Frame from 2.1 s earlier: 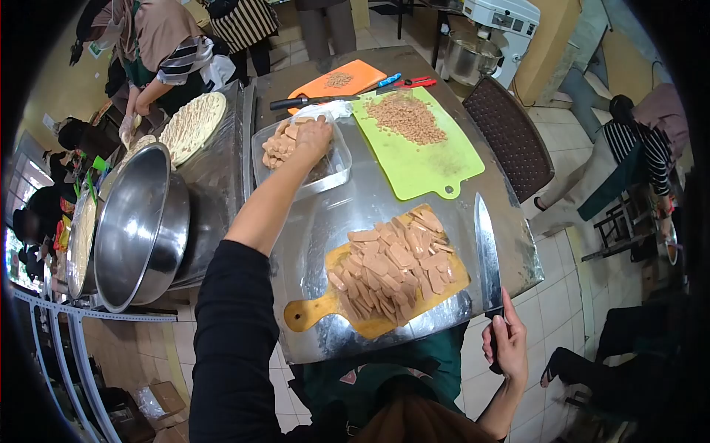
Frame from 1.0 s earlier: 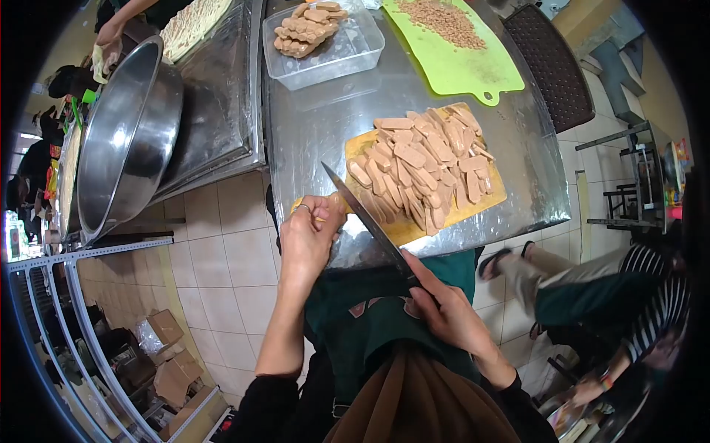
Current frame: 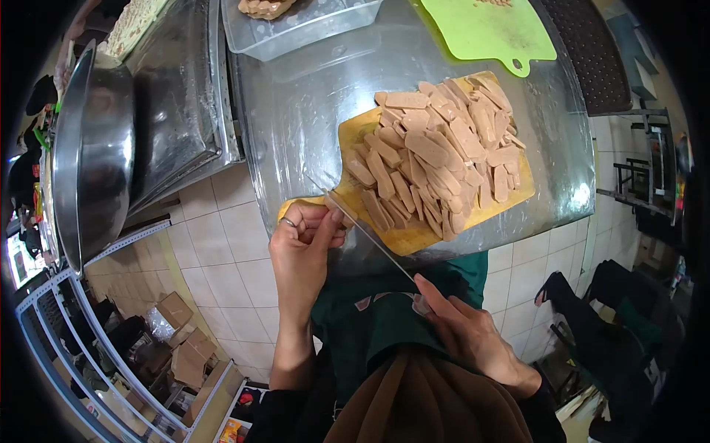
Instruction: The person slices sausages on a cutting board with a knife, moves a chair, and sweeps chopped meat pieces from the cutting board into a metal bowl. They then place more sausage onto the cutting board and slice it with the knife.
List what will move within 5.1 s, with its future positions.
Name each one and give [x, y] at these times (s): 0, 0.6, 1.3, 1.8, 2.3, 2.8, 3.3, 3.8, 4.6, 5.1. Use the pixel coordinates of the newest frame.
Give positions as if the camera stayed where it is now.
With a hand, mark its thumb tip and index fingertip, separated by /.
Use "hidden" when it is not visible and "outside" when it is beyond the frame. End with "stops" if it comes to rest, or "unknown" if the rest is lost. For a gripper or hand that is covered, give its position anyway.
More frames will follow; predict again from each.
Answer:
large kitchen knife with black handle: [379, 246] [357, 235] [347, 214] [351, 216] [370, 229] [366, 235] [349, 216] [348, 212] [427, 188] [473, 194]
short pinkish sausage piece: [338, 209] [335, 208] [339, 211] [339, 211] [339, 210] [338, 212] [339, 211] [337, 213] [342, 200] [351, 195]
left hand: [333, 211]/[333, 215] [332, 213]/[328, 217] [336, 210]/[330, 216] [335, 211]/[330, 215] [335, 209]/[331, 214] [331, 211]/[331, 216] [333, 211]/[330, 216] [332, 209]/[329, 213] [355, 212]/[332, 187] [358, 211]/[335, 193]
right hand: [434, 321]/[423, 276] [421, 324]/[400, 268] [405, 292]/[388, 240] [407, 289]/[392, 241] [424, 308]/[414, 257] [424, 314]/[410, 264] [402, 292]/[388, 242] [397, 280]/[385, 236] [467, 259]/[458, 208] [497, 267]/[496, 220]

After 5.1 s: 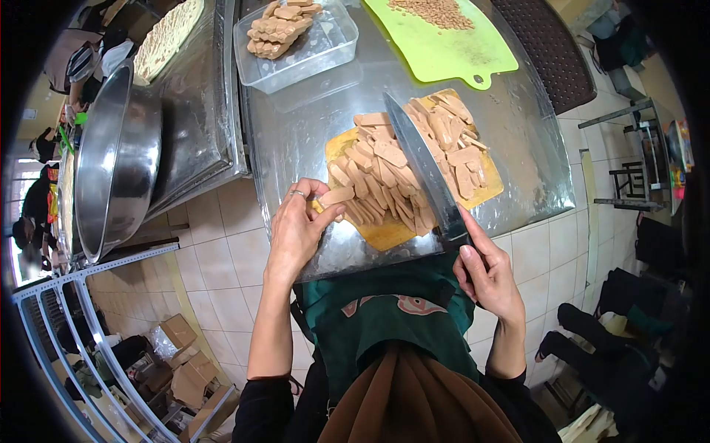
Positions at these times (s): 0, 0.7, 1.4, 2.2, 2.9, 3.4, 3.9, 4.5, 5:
large kitchen knife with black handle: [433, 186] [462, 187] [510, 192] [519, 181] [374, 233] [356, 237] stops
short pinkish sausage piece: [335, 197] [333, 199] [442, 118] hidden hidden hidden hidden hidden hidden
short pinkish sausage piece: hidden hidden hidden hidden [314, 207] [320, 211] [328, 214] stops
left hand: [341, 210]/[322, 196] [333, 208]/[324, 197] [452, 135]/[435, 117] [303, 8]/outside [324, 209]/[305, 200] [322, 214]/[312, 205] stops
right hand: [463, 248]/[458, 207] [484, 254]/[483, 212] [520, 250]/[525, 213] [529, 235]/[532, 202] [422, 303]/[417, 258] [400, 303]/[391, 258] [411, 311]/[399, 266] [416, 307]/[400, 256] [415, 313]/[395, 264]

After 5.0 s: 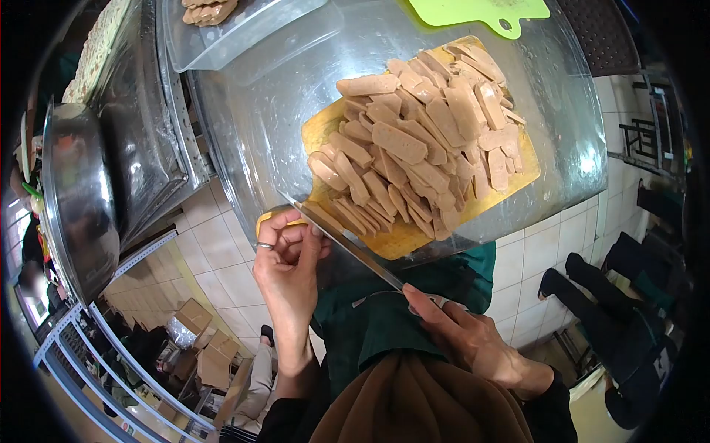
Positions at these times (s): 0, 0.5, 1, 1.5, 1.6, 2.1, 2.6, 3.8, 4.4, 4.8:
large kitchen knife with black handle: [361, 255] [358, 252] [334, 236] [331, 228] [337, 231] [337, 227] [343, 243] [339, 223] [348, 247] [316, 220]
right hand: [434, 335]/[411, 289] [434, 330]/[410, 282] [412, 315]/[383, 264] [403, 305]/[380, 257] [407, 305]/[382, 259] [406, 302]/[386, 254] [411, 316]/[392, 273] [399, 279]/[378, 230] [407, 316]/[397, 269] [372, 282]/[359, 241]

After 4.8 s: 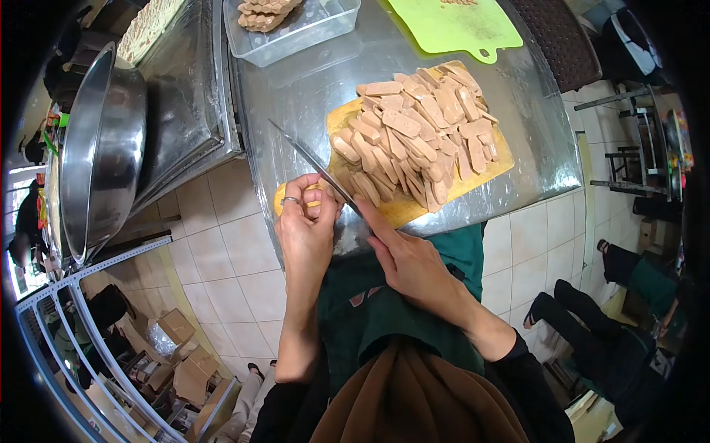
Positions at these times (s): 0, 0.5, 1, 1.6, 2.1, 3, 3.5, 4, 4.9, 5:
large kitchen knife with black handle: [333, 183] [319, 169] [369, 214] [447, 196] [489, 181] [523, 181] [528, 176] [524, 185] [363, 213] [361, 211]
short pinkish sausage piece: [331, 190] [320, 173] [321, 173] [329, 162] [355, 132] [437, 76] hidden hidden hidden hidden
short pinkish sausage piece: hidden hidden outside outside outside outside outside outside [326, 191] [329, 193]
left hand: [328, 187]/[317, 179] [325, 180]/[312, 169] [322, 176]/[308, 165] [344, 170]/[318, 166] [378, 137]/[345, 148] [442, 76]/[426, 64] outside outside [321, 197]/[310, 183] [326, 194]/[315, 182]
right hand: [374, 246]/[367, 200] [357, 225]/[349, 179] [418, 276]/[408, 226] [483, 268]/[479, 222] [515, 264]/[515, 219] [535, 242]/[539, 202] [539, 233]/[540, 197] [535, 245]/[538, 204] [410, 279]/[404, 229] [407, 276]/[400, 226]

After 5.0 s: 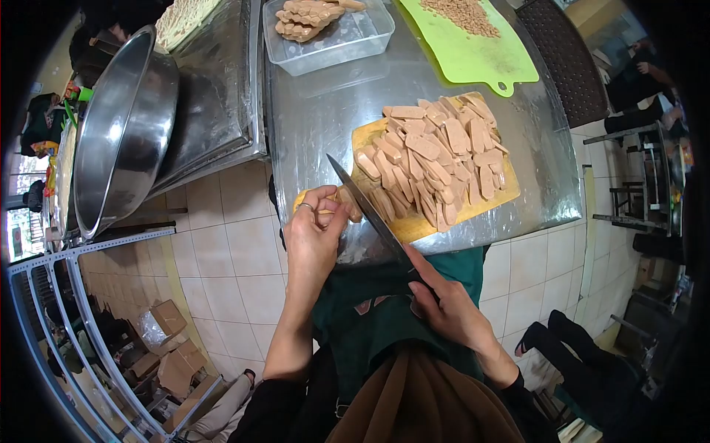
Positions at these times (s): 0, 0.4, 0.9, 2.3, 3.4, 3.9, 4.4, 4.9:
large kitchen knife with black handle: [377, 224] [379, 211] [375, 229] [371, 208] [349, 200] [349, 196] [354, 192] [355, 185]
right hand: [413, 287]/[412, 241] [420, 276]/[417, 230] [423, 301]/[412, 250] [412, 272]/[403, 225] [393, 266]/[383, 221] [391, 261]/[382, 215] [390, 245]/[381, 201] [387, 237]/[378, 192]

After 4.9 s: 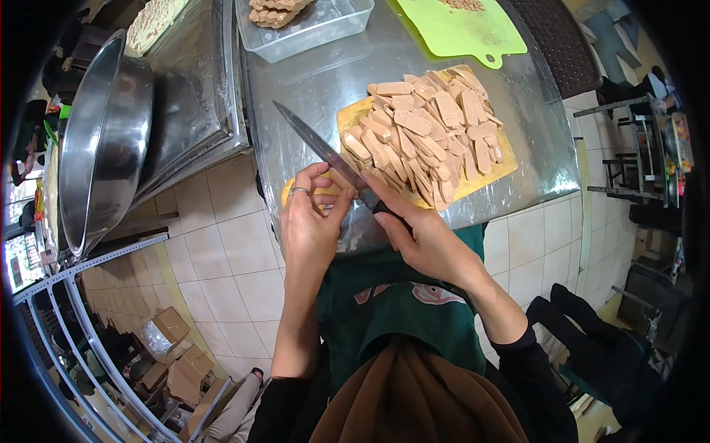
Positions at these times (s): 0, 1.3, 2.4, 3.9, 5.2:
large kitchen knife with black handle: [344, 168] [347, 173] [346, 205] [489, 161] [512, 148]
short pinkish sausage piece: [339, 183] [325, 170] [318, 196] [332, 169] hidden
left hand: [347, 189]/[327, 167] [313, 172]/[306, 164] [301, 192]/[304, 187] [333, 172]/[319, 166] outside
right hand: [382, 221]/[369, 173] [390, 239]/[380, 190] [411, 262]/[388, 219] [509, 241]/[513, 196] [525, 215]/[531, 175]

